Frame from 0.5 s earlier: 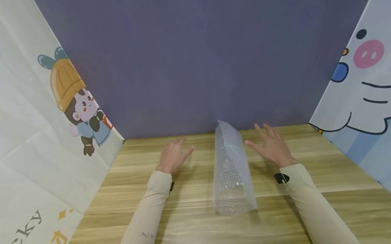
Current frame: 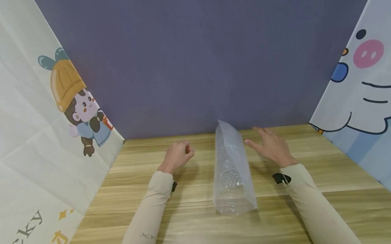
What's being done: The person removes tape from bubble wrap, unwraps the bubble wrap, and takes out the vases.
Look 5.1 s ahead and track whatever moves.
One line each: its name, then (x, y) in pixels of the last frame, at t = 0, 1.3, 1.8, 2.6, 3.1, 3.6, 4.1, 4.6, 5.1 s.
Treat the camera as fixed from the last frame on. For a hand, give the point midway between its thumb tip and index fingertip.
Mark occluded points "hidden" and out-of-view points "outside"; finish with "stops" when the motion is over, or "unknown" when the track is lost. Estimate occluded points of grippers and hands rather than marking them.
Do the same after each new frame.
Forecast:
left hand: (192, 153) (202, 159) (218, 152) (228, 157) (229, 158) (228, 161) stops
right hand: (253, 134) (243, 144) (238, 143) (235, 144) (235, 147) (234, 152) (238, 151) (241, 154) (242, 153)

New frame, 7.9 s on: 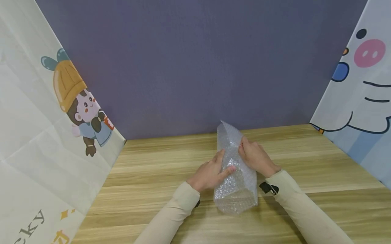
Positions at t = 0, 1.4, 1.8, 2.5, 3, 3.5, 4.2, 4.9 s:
clear bubble wrap sheet: (236, 170) (238, 166) (239, 165) (240, 165) (241, 162) (245, 154) stops
right hand: (244, 148) (250, 145) (256, 145) (263, 142) (268, 141) (274, 139) (276, 141) (264, 142)

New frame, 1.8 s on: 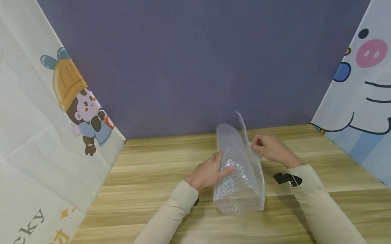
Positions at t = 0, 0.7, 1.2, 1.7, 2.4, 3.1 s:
clear bubble wrap sheet: (239, 168) (240, 168) (241, 165) (245, 157) stops
right hand: (257, 148) (264, 145) (269, 144) (276, 141) (278, 144) (265, 145)

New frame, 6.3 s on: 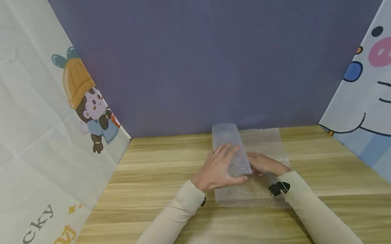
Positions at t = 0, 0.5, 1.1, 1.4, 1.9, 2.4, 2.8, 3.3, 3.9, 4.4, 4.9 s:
clear bubble wrap sheet: (244, 167) (243, 168) (243, 168) (242, 169) (238, 168) (234, 168) (230, 167) stops
left hand: (247, 162) (240, 157) (230, 160) (228, 160) (219, 157) (202, 151) (191, 154) (182, 164) (197, 161) (213, 168) (215, 170)

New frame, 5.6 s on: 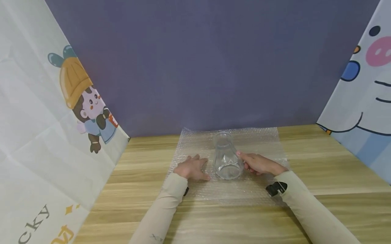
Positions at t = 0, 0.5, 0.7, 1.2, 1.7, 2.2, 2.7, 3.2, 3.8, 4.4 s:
clear glass vase: (227, 158) (227, 158) (226, 158) (226, 157) (227, 157) (228, 156) (229, 156) (228, 156) (230, 154) (237, 150)
right hand: (244, 161) (239, 151) (238, 151) (232, 154) (233, 154) (233, 154) (234, 157) (235, 158) (237, 158) (240, 151)

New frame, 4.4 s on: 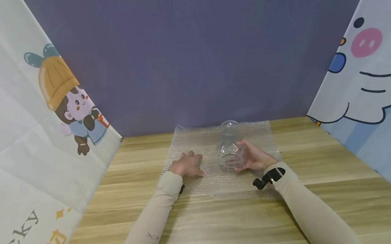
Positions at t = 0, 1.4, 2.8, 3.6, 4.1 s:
clear glass vase: (231, 146) (234, 136) (237, 133) (242, 131) (246, 131)
right hand: (234, 147) (234, 142) (237, 138) (242, 134) (244, 134)

